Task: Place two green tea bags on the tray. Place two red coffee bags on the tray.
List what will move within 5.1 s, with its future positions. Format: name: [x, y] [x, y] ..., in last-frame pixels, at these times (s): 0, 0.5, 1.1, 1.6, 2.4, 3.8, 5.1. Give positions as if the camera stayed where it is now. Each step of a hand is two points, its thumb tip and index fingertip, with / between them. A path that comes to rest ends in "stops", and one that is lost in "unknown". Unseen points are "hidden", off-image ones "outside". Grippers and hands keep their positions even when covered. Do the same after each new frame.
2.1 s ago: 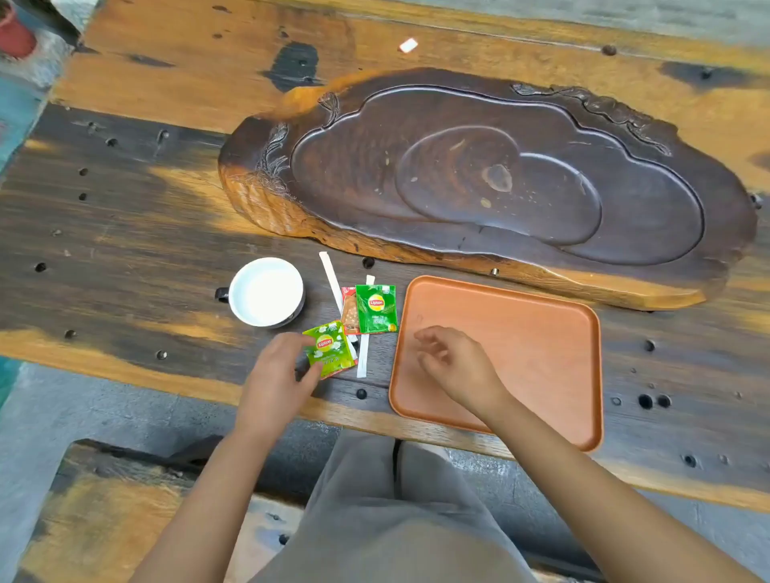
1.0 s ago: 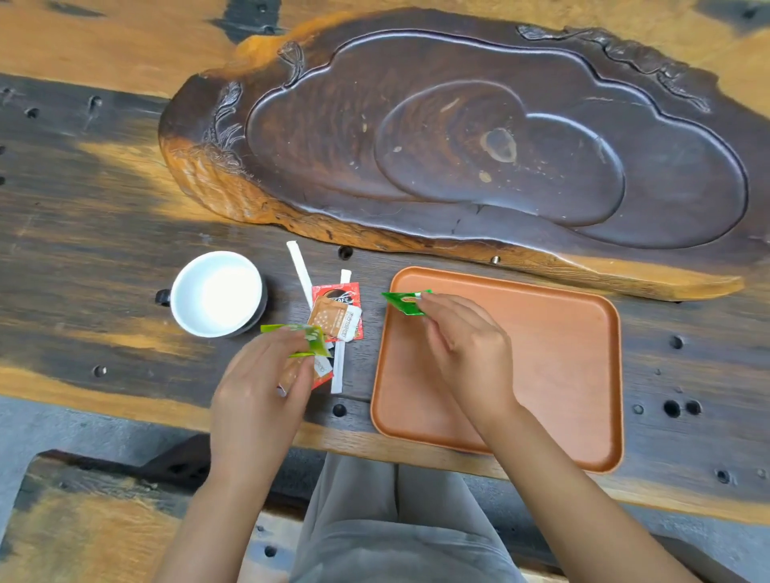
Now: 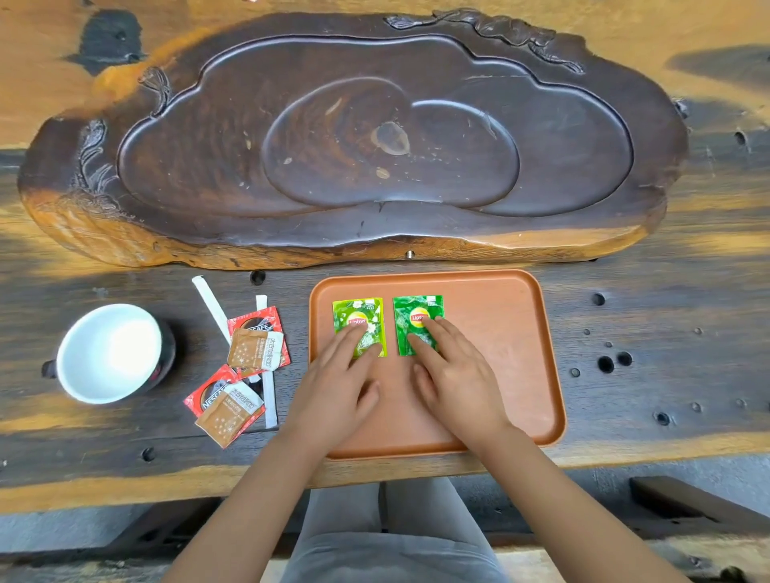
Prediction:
light green tea bag: [359, 325] [359, 306] stops
dark green tea bag: [419, 322] [416, 304] stops
red coffee sachet: [217, 394] [217, 394] [217, 394] [218, 399] [133, 405] [361, 376] [361, 370]
red coffee sachet: [257, 331] [257, 331] [257, 331] [261, 336] [274, 308] [422, 371] [425, 368]
left hand: [375, 378]/[375, 350] [374, 358]/[376, 324] [315, 368]/[313, 338] [223, 418]/[199, 391] [128, 429]/[121, 406] [370, 413]/[376, 378] [250, 422]/[225, 406]
right hand: [422, 363]/[416, 342] [418, 346]/[415, 323] [388, 348]/[378, 325] [266, 337]/[259, 293] [290, 301]/[275, 297] [424, 398]/[418, 371] [281, 374]/[280, 343]

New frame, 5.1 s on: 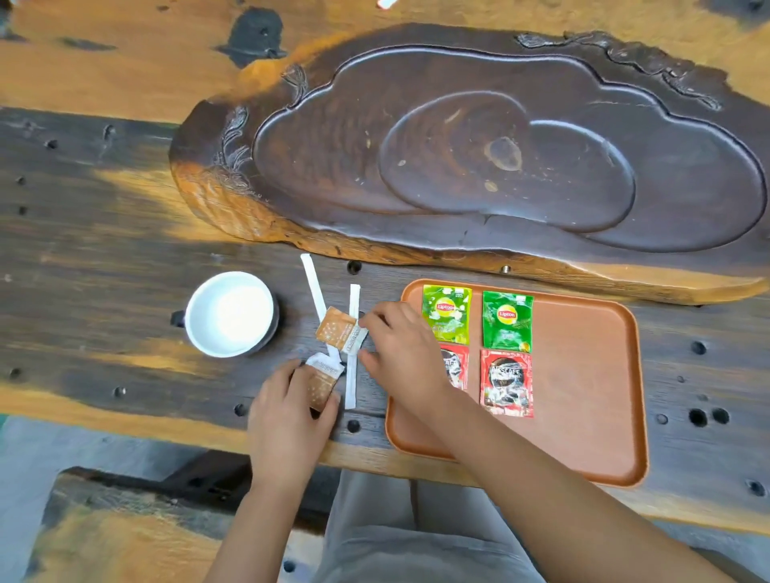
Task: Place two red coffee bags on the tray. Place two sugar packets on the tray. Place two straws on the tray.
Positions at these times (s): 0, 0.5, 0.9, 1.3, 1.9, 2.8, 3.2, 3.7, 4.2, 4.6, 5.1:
brown sugar packet: [320, 380] [315, 375] [406, 400] [448, 427] stops
brown sugar packet: [340, 332] [333, 328] [453, 366] [505, 448] [505, 442] [517, 447] stops
white wrapped straw: [319, 303] [319, 303] [319, 303] [319, 303] [319, 303] [319, 303] [318, 299] [317, 298] [426, 322] [575, 371] [582, 375]
white wrapped straw: [353, 355] [353, 355] [353, 355] [353, 355] [353, 355] [353, 355] [352, 338] [332, 326] [490, 340] [607, 390] [604, 392]
left hand: [332, 400]/[312, 381] [310, 400]/[311, 392] [390, 415]/[394, 410] [434, 439]/[435, 438] [443, 487]/[449, 445] [342, 378]/[338, 353] [333, 333]/[322, 316] [317, 341]/[320, 345] [425, 358]/[437, 356] [560, 395]/[565, 404] [562, 406]/[590, 359]
right hand: [366, 361]/[370, 332] [362, 363]/[357, 348] [473, 379]/[472, 380] [527, 458]/[525, 454] [508, 485]/[499, 445] [438, 414]/[430, 382] [352, 401]/[367, 378] [359, 353]/[362, 358] [489, 366]/[494, 379] [607, 408]/[608, 421] [622, 410]/[621, 368]

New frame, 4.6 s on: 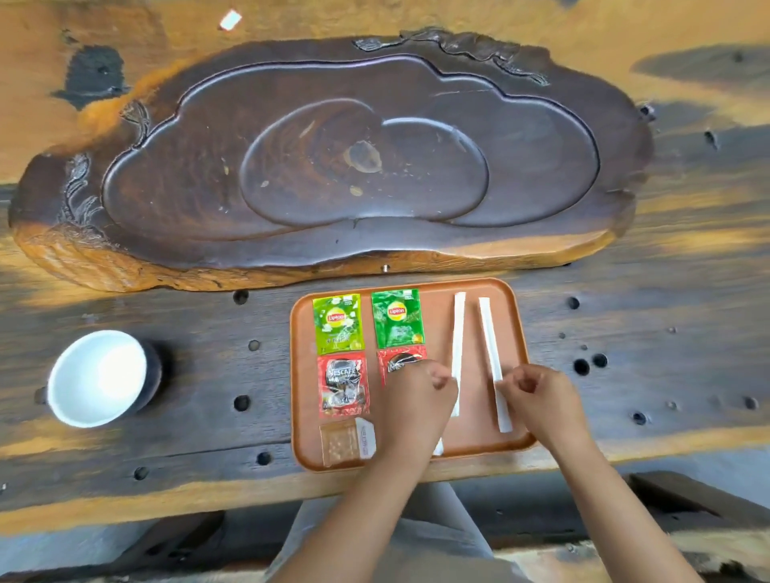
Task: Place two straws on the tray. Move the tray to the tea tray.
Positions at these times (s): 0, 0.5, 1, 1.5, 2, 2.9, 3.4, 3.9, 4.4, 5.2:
white wrapped straw: [457, 353] [461, 357] [455, 363] [451, 362] [393, 144] stops
white wrapped straw: [494, 363] [494, 365] [490, 364] [484, 364] [421, 146] stops
left hand: [448, 380]/[456, 386] [455, 389]/[472, 338] [459, 402]/[468, 345] [463, 396]/[472, 339] [399, 388]/[400, 360] [279, 405]/[296, 381] [236, 339]/[247, 308] [224, 189]/[234, 166] [232, 175]/[244, 156] [234, 170]/[240, 158]
right hand: [500, 380]/[499, 392] [511, 378]/[505, 339] [494, 403]/[486, 343] [492, 404]/[481, 345] [517, 367]/[524, 339] [545, 378]/[527, 357] [540, 303]/[524, 273] [480, 173]/[468, 157] [470, 160]/[444, 139] [465, 157]/[458, 145]

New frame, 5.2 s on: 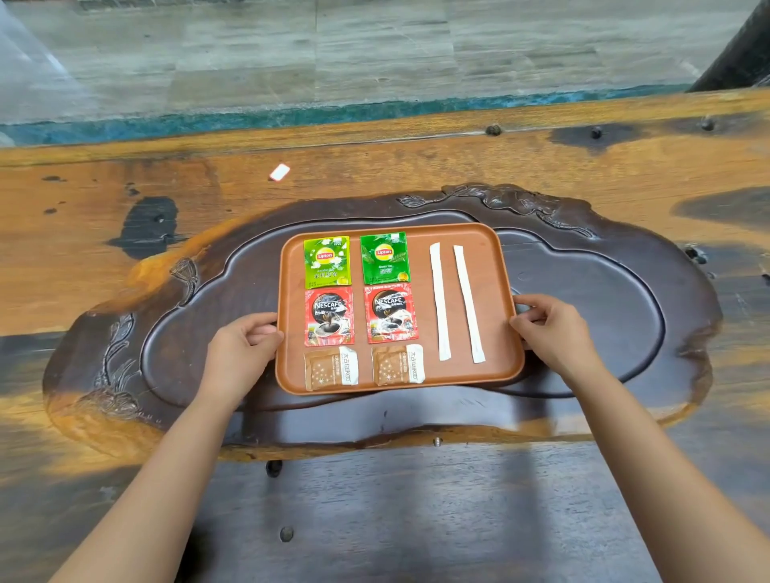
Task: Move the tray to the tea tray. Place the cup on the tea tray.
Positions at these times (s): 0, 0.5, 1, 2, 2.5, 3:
black cup with white interior: outside outside outside [131, 519] [206, 338] [226, 310]
left hand: [277, 334]/[283, 318] [265, 460]/[277, 464] outside [49, 567]/outside [144, 343]/[146, 357] [169, 310]/[171, 323]
right hand: [518, 316]/[507, 299] [445, 427]/[440, 407] [351, 537]/[343, 500] [330, 546]/[325, 479] stops

